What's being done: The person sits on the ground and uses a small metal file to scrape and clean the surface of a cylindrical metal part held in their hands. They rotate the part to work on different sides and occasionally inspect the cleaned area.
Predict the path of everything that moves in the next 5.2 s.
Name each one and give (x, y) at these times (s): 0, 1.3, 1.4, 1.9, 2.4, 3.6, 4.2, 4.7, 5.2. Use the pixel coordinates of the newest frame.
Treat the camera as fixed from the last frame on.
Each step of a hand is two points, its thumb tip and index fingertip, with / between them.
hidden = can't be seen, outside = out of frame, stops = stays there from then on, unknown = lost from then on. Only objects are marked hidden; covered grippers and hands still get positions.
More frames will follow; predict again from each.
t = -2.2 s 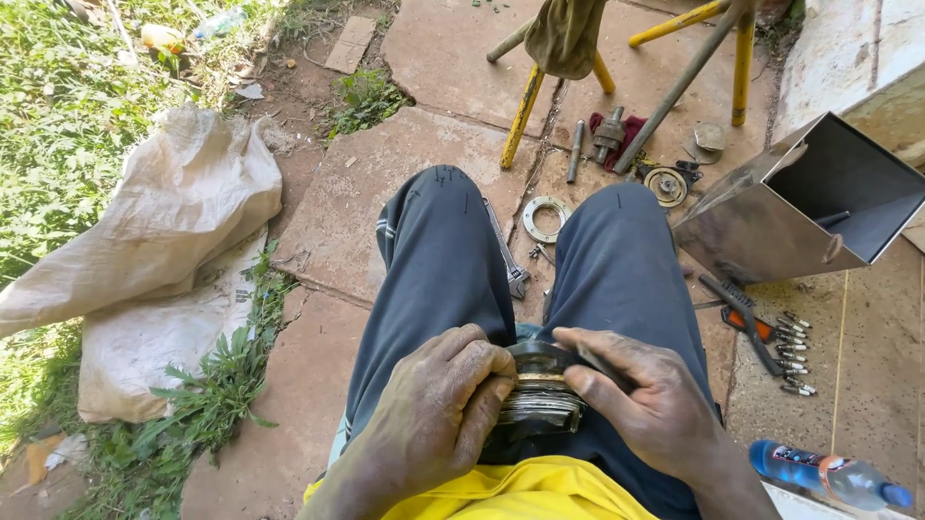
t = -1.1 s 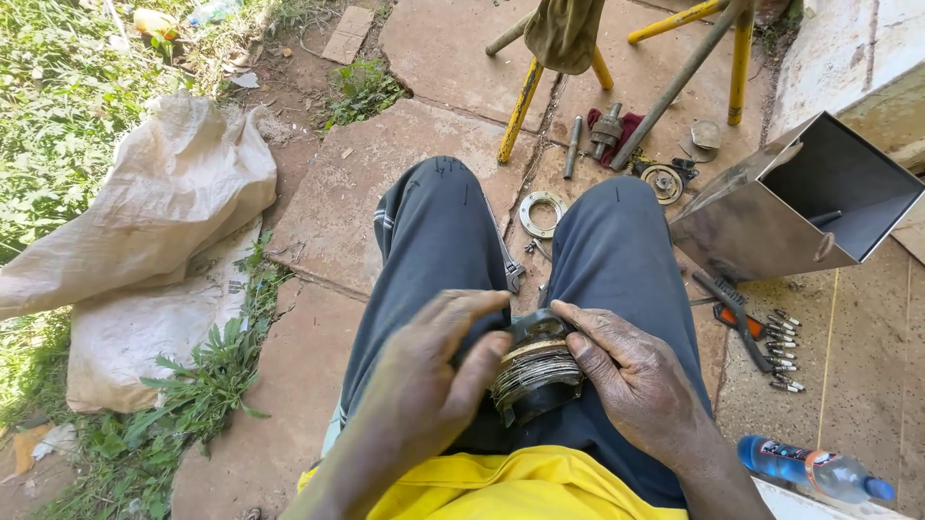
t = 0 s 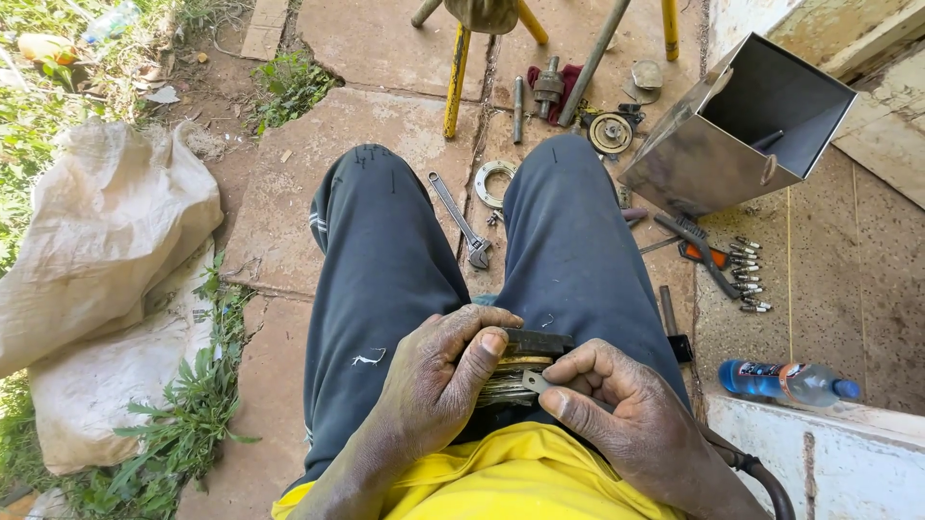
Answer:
threaded cylindrical metal part with black flange: (512, 370) (508, 370) (509, 368) (503, 363) (497, 374) (489, 356) (429, 327) (468, 365) (492, 376)
small flat metal file blade: (552, 387) (551, 383) (552, 381) (577, 373) (562, 366) (588, 359) (773, 281) (557, 348) (569, 356)
left hand: (496, 334)/(514, 327) (494, 327)/(510, 331) (491, 323)/(508, 327) (480, 318)/(504, 321) (492, 335)/(503, 336) (453, 315)/(473, 310) (332, 294)/(372, 269) (405, 291)/(433, 275) (484, 310)/(479, 347)
right hand: (553, 405)/(552, 388) (535, 402)/(547, 379) (537, 397)/(545, 375) (553, 390)/(553, 355) (536, 391)/(529, 329) (546, 367)/(548, 361) (738, 274)/(766, 235) (520, 395)/(518, 346) (525, 393)/(536, 332)

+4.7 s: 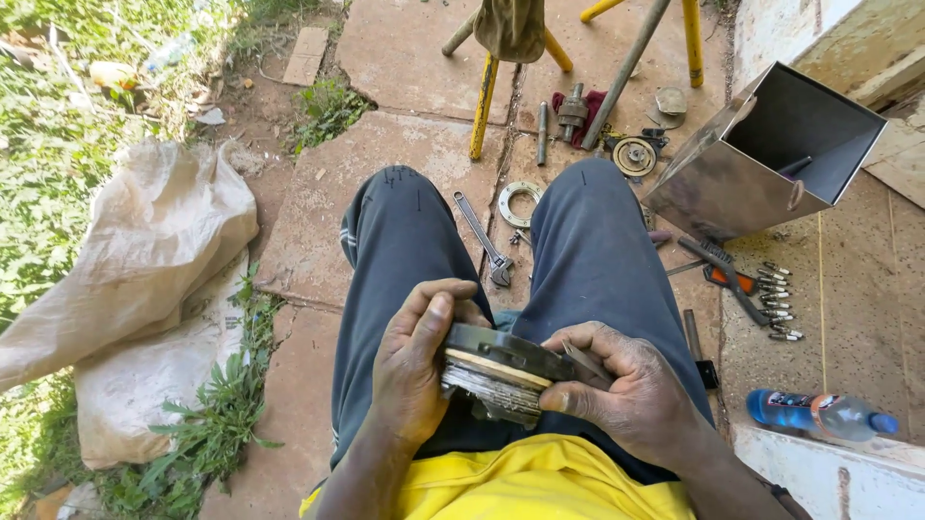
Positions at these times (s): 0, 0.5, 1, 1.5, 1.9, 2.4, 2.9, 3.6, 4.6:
threaded cylindrical metal part with black flange: (499, 374) (521, 387) (525, 371) (522, 374) (525, 377) (525, 384) stops
small flat metal file blade: (585, 363) (597, 372) (593, 409) (595, 396) (607, 395) (592, 413) (593, 414) (580, 419) (589, 419)
left hand: (442, 301)/(468, 286) (516, 322)/(510, 358) (467, 291)/(501, 332) (463, 291)/(498, 327) (471, 290)/(504, 325) (489, 289)/(511, 339) (495, 290)/(509, 337) (500, 292)/(514, 341) (490, 289)/(513, 335)
right hand: (548, 407)/(546, 359) (552, 406)/(564, 347) (589, 428)/(579, 393) (584, 412)/(587, 385) (611, 410)/(602, 388) (599, 424)/(586, 402) (595, 428)/(586, 402) (585, 427)/(576, 420) (589, 431)/(588, 412)

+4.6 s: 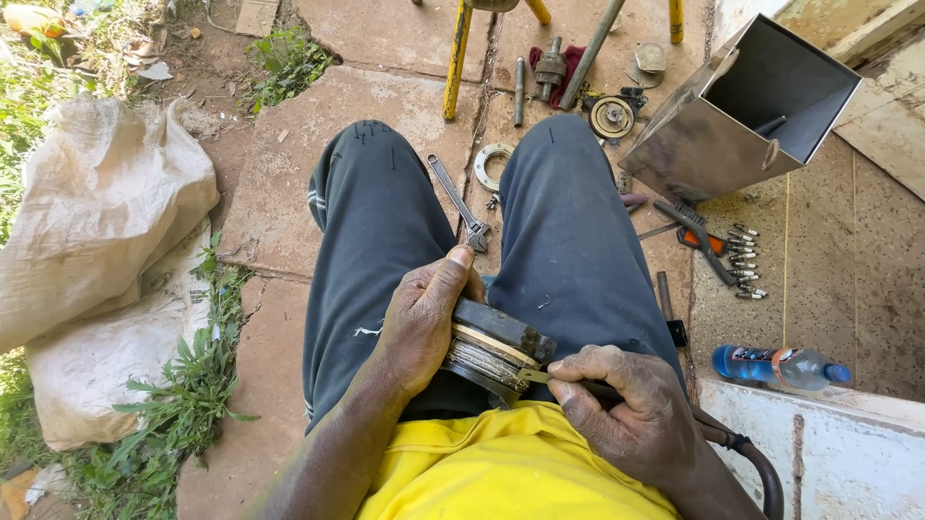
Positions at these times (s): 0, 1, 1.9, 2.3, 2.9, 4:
threaded cylindrical metal part with black flange: (494, 352) (492, 358) (524, 324) (516, 329) (488, 269) (489, 302)
small flat metal file blade: (561, 381) (535, 389) (588, 357) (557, 360) (570, 368) (619, 281)
long white thread strand: hidden hidden (547, 342) (515, 354) (506, 350) (553, 263)
left hand: (457, 252)/(482, 301) (456, 260)/(480, 308) (511, 292)/(500, 313) (528, 319)/(518, 279) (452, 256)/(464, 220) (438, 288)/(478, 248)
right hand: (561, 394)/(560, 375) (544, 392)/(545, 395) (566, 374)/(563, 338) (552, 375)/(554, 358) (552, 388)/(551, 388) (584, 302)/(572, 276)

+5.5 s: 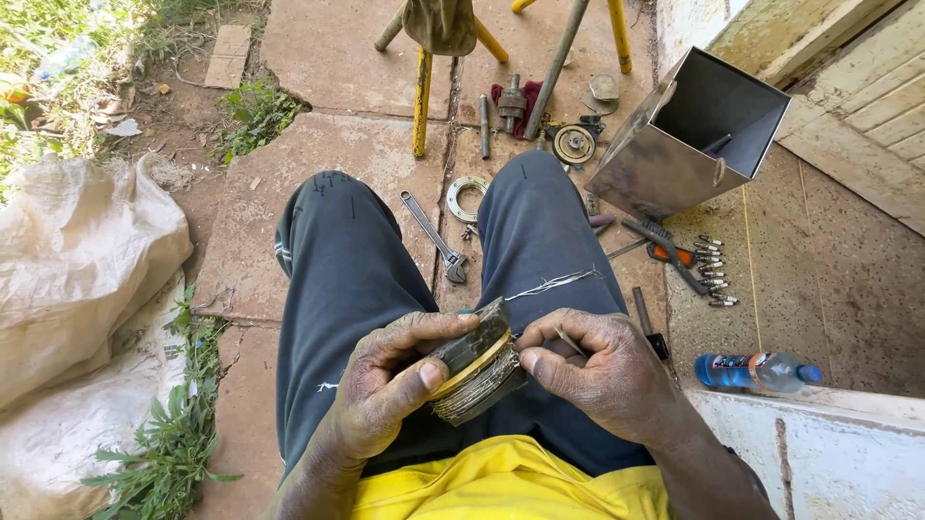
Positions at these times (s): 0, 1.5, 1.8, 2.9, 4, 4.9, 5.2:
threaded cylindrical metal part with black flange: (476, 365) (479, 384) (480, 374) (478, 359) (478, 349) (472, 355) (470, 342)
small flat metal file blade: (569, 342) (552, 395) (553, 383) (544, 376) (555, 371) (521, 388) (519, 415)
left hand: (440, 371)/(470, 327) (453, 368)/(489, 347) (456, 357)/(489, 333) (465, 361)/(491, 325) (464, 351)/(484, 317) (468, 350)/(490, 321) (462, 340)/(474, 306)
right hand: (532, 365)/(526, 358) (533, 394)/(532, 378) (538, 391)/(537, 382) (522, 380)/(518, 354) (525, 385)/(515, 341) (513, 396)/(511, 382) (501, 419)/(502, 408)

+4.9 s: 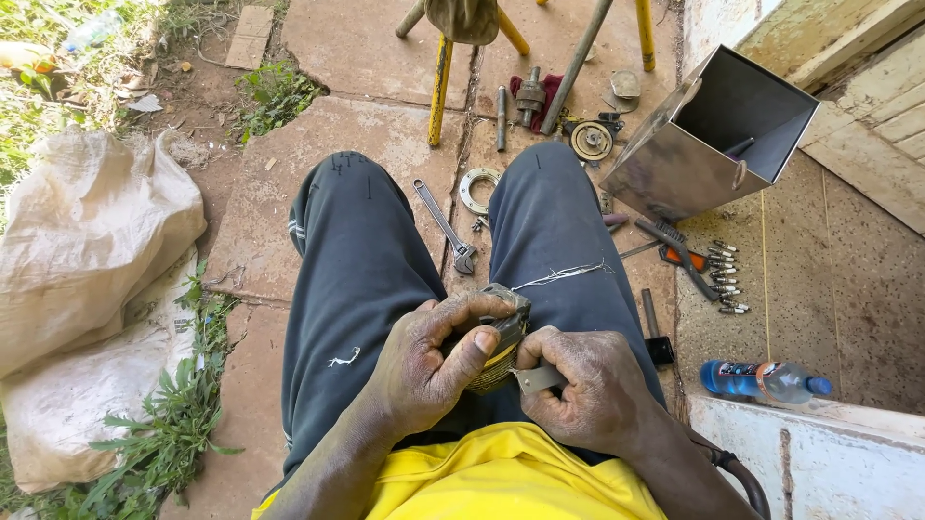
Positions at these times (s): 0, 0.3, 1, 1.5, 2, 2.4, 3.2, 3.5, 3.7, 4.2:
threaded cylindrical metal part with black flange: (494, 341) (492, 328) (483, 320) (479, 298) (475, 289) (474, 288) (455, 313) (473, 303) (473, 306) (487, 309)
small flat metal file blade: (539, 378) (536, 405) (533, 374) (523, 373) (527, 346) (524, 379) (763, 254) (709, 279) (679, 294) (611, 341)
tangled bunch of white threads: hidden (497, 380) hidden hidden (484, 330) (482, 352) (670, 251) (645, 249) (607, 281) (609, 281)
left hand: (491, 335)/(512, 308) (485, 325)/(497, 293) (464, 299)/(487, 278) (450, 293)/(465, 254) (441, 297)/(453, 243) (442, 294)/(449, 236) (379, 274)/(440, 238) (430, 290)/(450, 246) (433, 293)/(453, 249) (464, 344)/(476, 264)
right hand: (530, 386)/(529, 371) (517, 408)/(519, 397) (480, 421)/(510, 326) (499, 367)/(507, 359) (492, 348)/(497, 341) (495, 380)/(506, 390) (738, 240)/(727, 239) (643, 298)/(626, 277) (652, 292)/(653, 305) (561, 347)/(567, 335)

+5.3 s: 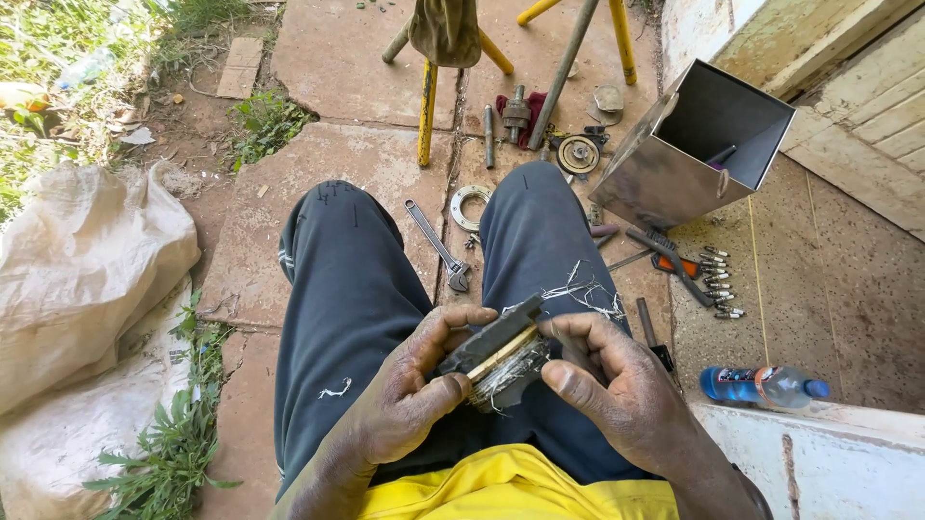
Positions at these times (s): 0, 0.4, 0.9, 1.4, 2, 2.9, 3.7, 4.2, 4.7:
threaded cylindrical metal part with black flange: (499, 355) (500, 361) (500, 358) (489, 348) (483, 327) (479, 318) (460, 317) (478, 356) (486, 361)
small flat metal file blade: (575, 354) (556, 341) (545, 349) (567, 374) (534, 385) (561, 386) (622, 333) (567, 356) (558, 364)
left hand: (457, 392)/(490, 317) (473, 370)/(504, 323) (475, 403)/(507, 321) (453, 350)/(491, 301) (474, 390)/(483, 299) (465, 361)/(459, 274) (435, 326)/(449, 268) (456, 347)/(479, 314) (480, 382)/(502, 340)
right hand: (557, 374)/(548, 335) (573, 355)/(556, 334) (565, 361)/(550, 340) (528, 399)/(532, 359) (514, 377)/(519, 361) (532, 394)/(530, 391) (578, 327)/(586, 319) (541, 369)/(536, 339) (528, 378)/(529, 371)

